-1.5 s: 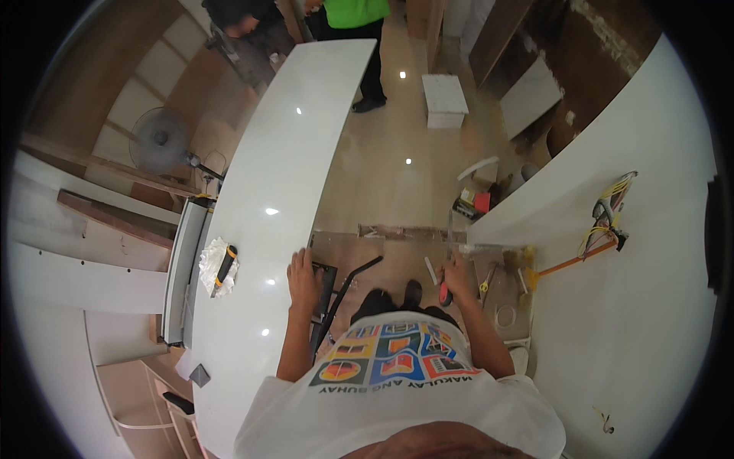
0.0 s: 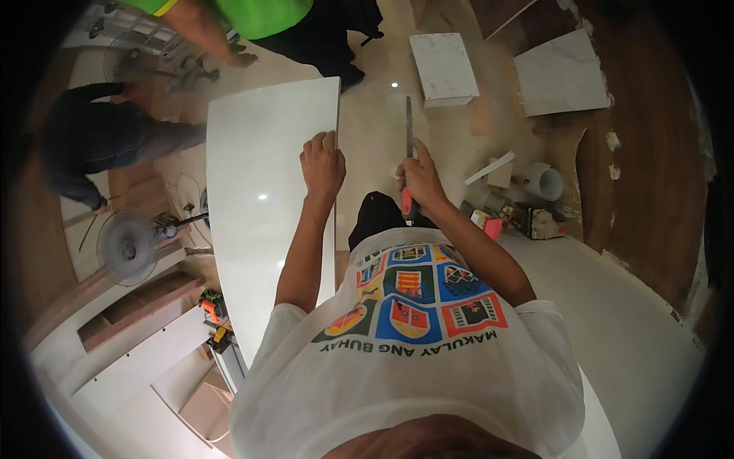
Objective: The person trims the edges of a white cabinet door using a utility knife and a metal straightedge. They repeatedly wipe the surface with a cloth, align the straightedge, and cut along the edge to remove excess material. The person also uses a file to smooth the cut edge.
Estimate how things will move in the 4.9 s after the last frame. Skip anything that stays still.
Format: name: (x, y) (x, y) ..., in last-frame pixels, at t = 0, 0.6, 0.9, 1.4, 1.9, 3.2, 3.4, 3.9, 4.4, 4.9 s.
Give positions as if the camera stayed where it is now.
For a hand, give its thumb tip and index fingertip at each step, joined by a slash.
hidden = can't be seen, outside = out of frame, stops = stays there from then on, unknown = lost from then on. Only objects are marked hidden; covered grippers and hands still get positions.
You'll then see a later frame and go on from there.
metal file with red and black handle: (409, 158) (352, 129) (350, 138) (354, 127) (348, 128) (348, 129) (350, 132) (336, 122) (408, 129) (379, 142)
left hand: (336, 150)/(331, 131) (342, 84)/(327, 106) (345, 86)/(333, 107) (338, 81)/(326, 104) (339, 81)/(328, 104) (340, 81)/(329, 101) (340, 82)/(328, 101) (335, 81)/(326, 103) (374, 109)/(372, 105) (355, 101)/(348, 108)
right hand: (404, 164)/(410, 139) (346, 130)/(360, 115) (340, 142)/(360, 129) (346, 123)/(368, 111) (337, 127)/(361, 115) (336, 135)/(361, 119) (338, 135)/(363, 120) (328, 126)/(353, 102) (406, 127)/(404, 125) (376, 132)/(376, 127)

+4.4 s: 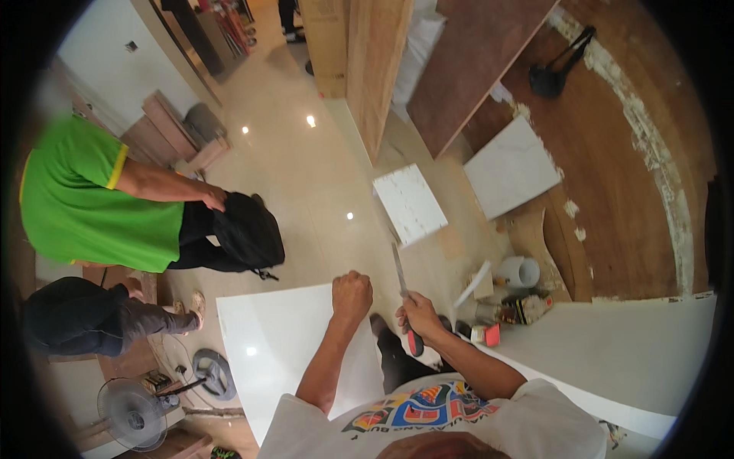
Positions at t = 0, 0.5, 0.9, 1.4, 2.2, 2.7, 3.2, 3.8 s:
metal file with red and black handle: (405, 298) (383, 319) (358, 334) (355, 335) (348, 329) (350, 342) (347, 352) (350, 360)
left hand: (367, 286)/(364, 281) (348, 283)/(342, 290) (337, 278)/(323, 297) (339, 274)/(327, 296) (334, 276)/(325, 297) (331, 274)/(323, 297) (328, 274)/(320, 296) (327, 272)/(320, 291)
right hand: (403, 298)/(398, 294) (379, 312)/(375, 304) (354, 331)/(362, 313) (350, 326)/(362, 312) (345, 322)/(352, 301) (347, 333)/(354, 315) (343, 343)/(356, 324) (346, 351)/(354, 336)

